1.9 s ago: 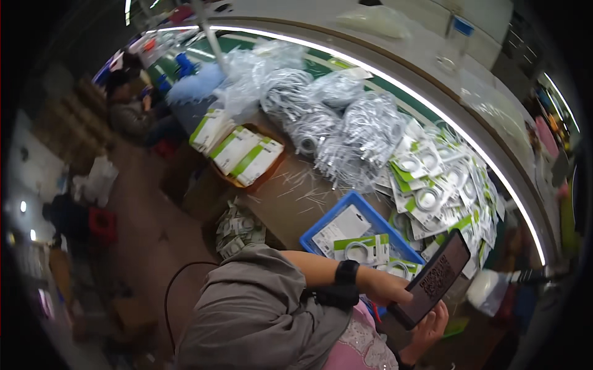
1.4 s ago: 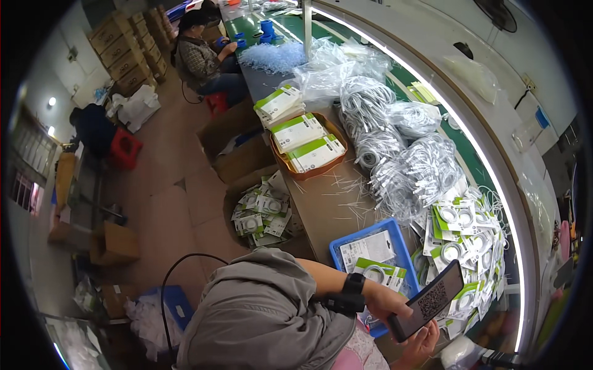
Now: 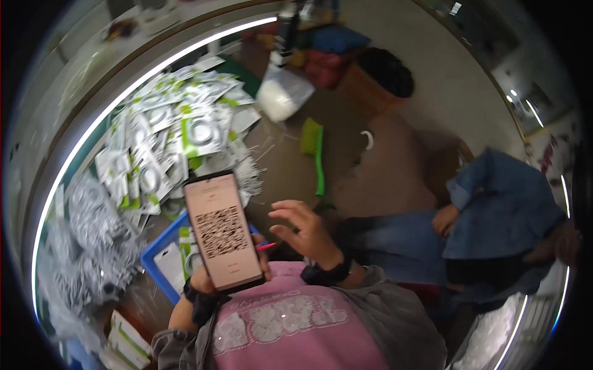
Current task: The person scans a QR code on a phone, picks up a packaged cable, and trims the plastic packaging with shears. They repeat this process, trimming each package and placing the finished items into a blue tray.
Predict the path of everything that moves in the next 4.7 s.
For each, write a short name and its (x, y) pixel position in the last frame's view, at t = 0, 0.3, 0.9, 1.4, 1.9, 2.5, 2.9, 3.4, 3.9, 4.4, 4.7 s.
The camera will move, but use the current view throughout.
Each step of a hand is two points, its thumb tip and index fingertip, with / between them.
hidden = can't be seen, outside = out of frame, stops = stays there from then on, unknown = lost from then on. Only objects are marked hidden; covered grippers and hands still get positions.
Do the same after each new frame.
black smartphone: (223, 232) (220, 222) (221, 206) (201, 229) (194, 240) (189, 238) (183, 250) (189, 224) (240, 204) (288, 177) (291, 173)
left hand: (203, 284)/(257, 234) (189, 270)/(242, 227) (187, 244)/(243, 215) (171, 293)/(235, 231) (182, 301)/(235, 242) (209, 280)/(227, 243) (209, 293)/(228, 253) (221, 269)/(226, 238) (270, 238)/(264, 213) (201, 261)/(198, 248) (175, 285)/(176, 275)
right hand: (274, 229)/(276, 215) (270, 226)/(274, 214) (270, 225)/(276, 217) (289, 224)/(294, 210) (259, 226)/(257, 213) (234, 213)/(230, 206) (226, 221)/(221, 212) (234, 214)/(223, 202) (241, 226)/(240, 197) (281, 193)/(300, 170) (285, 185)/(303, 167)

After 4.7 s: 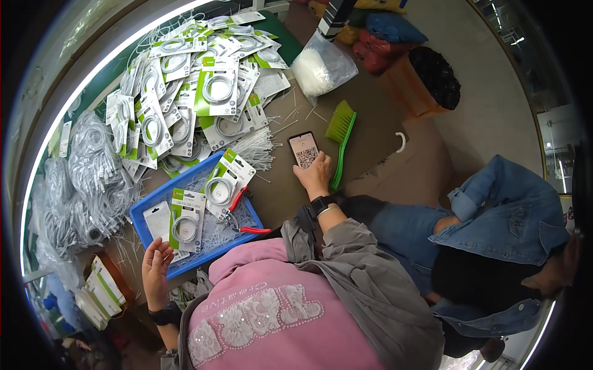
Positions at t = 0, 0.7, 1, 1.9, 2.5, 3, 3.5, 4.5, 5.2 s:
black smartphone: (307, 154) (304, 156) (307, 156) (300, 168) stops
red-handled shears: (237, 217) (237, 217) (237, 217) (242, 220) (247, 222) (246, 192) (222, 178) (220, 191) (223, 203)
green and white USB cable package: (187, 221) (187, 221) (187, 221) (190, 218) (141, 226) (132, 233) (135, 262) (137, 261) (138, 257)
right hand: (296, 166)/(321, 152) (295, 167)/(318, 155) (295, 166)/(321, 153) (258, 229)/(235, 202) (262, 222)/(248, 211) (250, 199)/(248, 192) (230, 193)/(220, 177) (229, 200)/(220, 191) (230, 211)/(218, 196)

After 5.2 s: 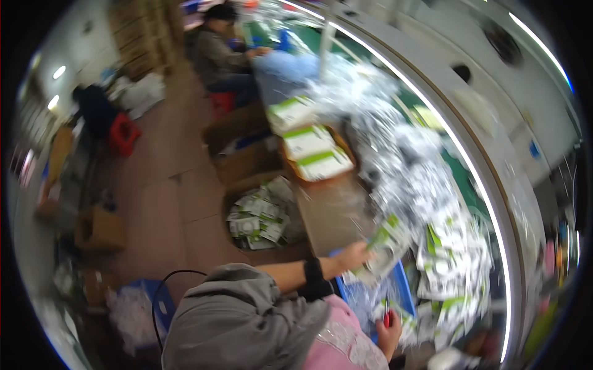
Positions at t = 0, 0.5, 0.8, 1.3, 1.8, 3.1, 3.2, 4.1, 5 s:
red-handled shears: (387, 317) (403, 312) (400, 320) (418, 320) (411, 294) (398, 308) (399, 308) (401, 303) (394, 305)
green and white USB cable package: (382, 250) (417, 258) (431, 282) (430, 278) (432, 271) (389, 264) (389, 264) (390, 282) (388, 262)
left hand: (375, 256)/(378, 252) (405, 259)/(412, 256) (416, 283)/(423, 280) (423, 279)/(427, 276) (417, 275)/(419, 270) (387, 260)/(392, 283) (386, 261)/(391, 283) (388, 276)/(389, 300) (390, 261)/(398, 272)
right hand: (380, 322)/(391, 313) (394, 326)/(416, 316) (391, 333)/(410, 327) (406, 319)/(421, 319) (406, 298)/(420, 299) (389, 324)/(413, 313) (389, 324)/(413, 313) (393, 319)/(417, 307) (391, 320)/(411, 307)

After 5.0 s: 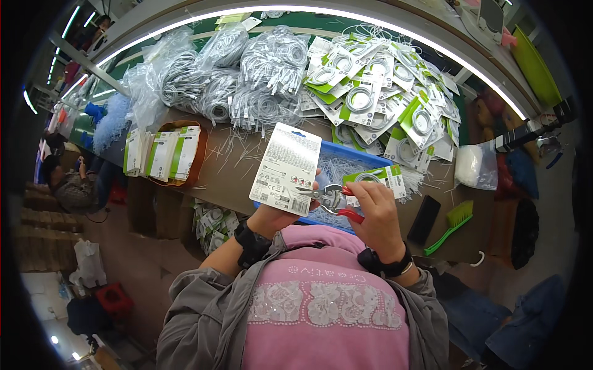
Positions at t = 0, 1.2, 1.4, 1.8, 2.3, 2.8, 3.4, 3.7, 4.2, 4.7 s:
red-handled shears: (335, 199) (350, 184) (344, 199) (328, 200) (366, 185) (359, 189) (405, 180) (403, 187) (406, 218) (417, 236)
green and white USB cable package: (286, 169) (303, 166) (289, 168) (292, 167) (293, 152) (286, 153) (180, 231) (208, 246) hidden hidden
left hand: (285, 168)/(309, 164) (304, 179)/(326, 176) (293, 170)/(319, 168) (290, 169)/(317, 164) (276, 160)/(296, 154) (271, 160)/(273, 146) (174, 235)/(175, 231) (199, 251)/(204, 248) (249, 157)/(249, 147) (358, 183)/(358, 173)
right hand: (353, 211)/(352, 184) (341, 201)/(352, 172) (353, 218)/(359, 188) (344, 216)/(346, 188) (358, 204)/(365, 183) (356, 207)/(364, 183) (397, 193)/(402, 176) (392, 197)/(397, 180) (394, 221)/(406, 208) (408, 244)/(419, 232)

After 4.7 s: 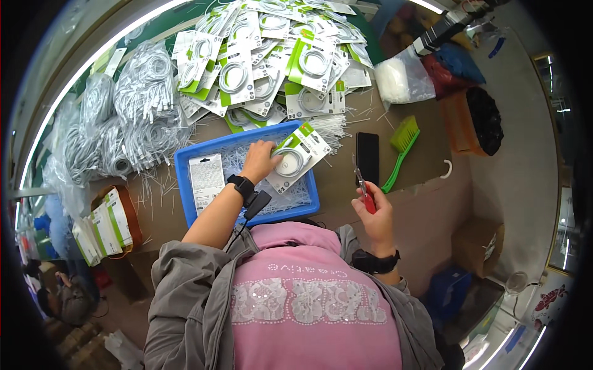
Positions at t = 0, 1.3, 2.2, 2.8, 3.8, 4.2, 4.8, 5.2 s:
red-handled shears: (362, 188) (247, 200) (227, 202) (231, 212) (207, 194) (231, 197) (228, 202) (225, 201)
green and white USB cable package: (296, 157) (179, 216) (200, 207) (175, 206) (221, 190) (172, 191) (148, 192) (139, 190)
left hand: (279, 158)/(274, 147) (166, 217)/(210, 202) (196, 206)/(239, 201) (174, 203)/(207, 184) (217, 210)/(213, 186) (175, 200)/(172, 179) (161, 202)/(152, 184) (163, 204)/(149, 188)
right hand: (356, 201)/(364, 183) (277, 205)/(257, 183) (259, 205)/(236, 182) (256, 213)/(238, 190) (231, 192)/(218, 173) (253, 208)/(238, 179) (258, 210)/(239, 184) (252, 207)/(235, 183)

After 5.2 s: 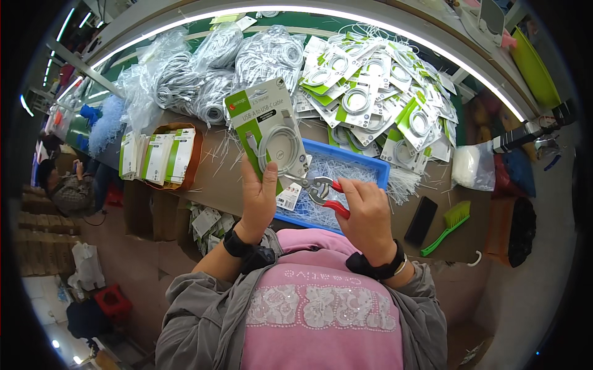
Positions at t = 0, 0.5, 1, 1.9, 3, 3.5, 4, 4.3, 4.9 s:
red-handled shears: (321, 191) (287, 172) (346, 189) (352, 196) (359, 201) (328, 203) (343, 175) (361, 153) (326, 195)
green and white USB cable package: (267, 137) (283, 132) (181, 186) hidden hidden hidden hidden hidden hidden
green and white USB cable package: (289, 194) (289, 194) (289, 194) (289, 194) (283, 166) (296, 163) (314, 159) (320, 157) (274, 147)
left hand: (269, 162)/(261, 143) (283, 166)/(281, 145) (183, 197)/(174, 189) (183, 207)/(188, 205) (273, 172)/(280, 169) unknown
right hand: (338, 207)/(341, 181) (306, 185)/(308, 165) (341, 198)/(341, 180) (352, 206)/(359, 190) (354, 214)/(364, 195) (348, 216)/(345, 189) (324, 193)/(328, 174) (341, 174)/(340, 159) (340, 212)/(343, 188)

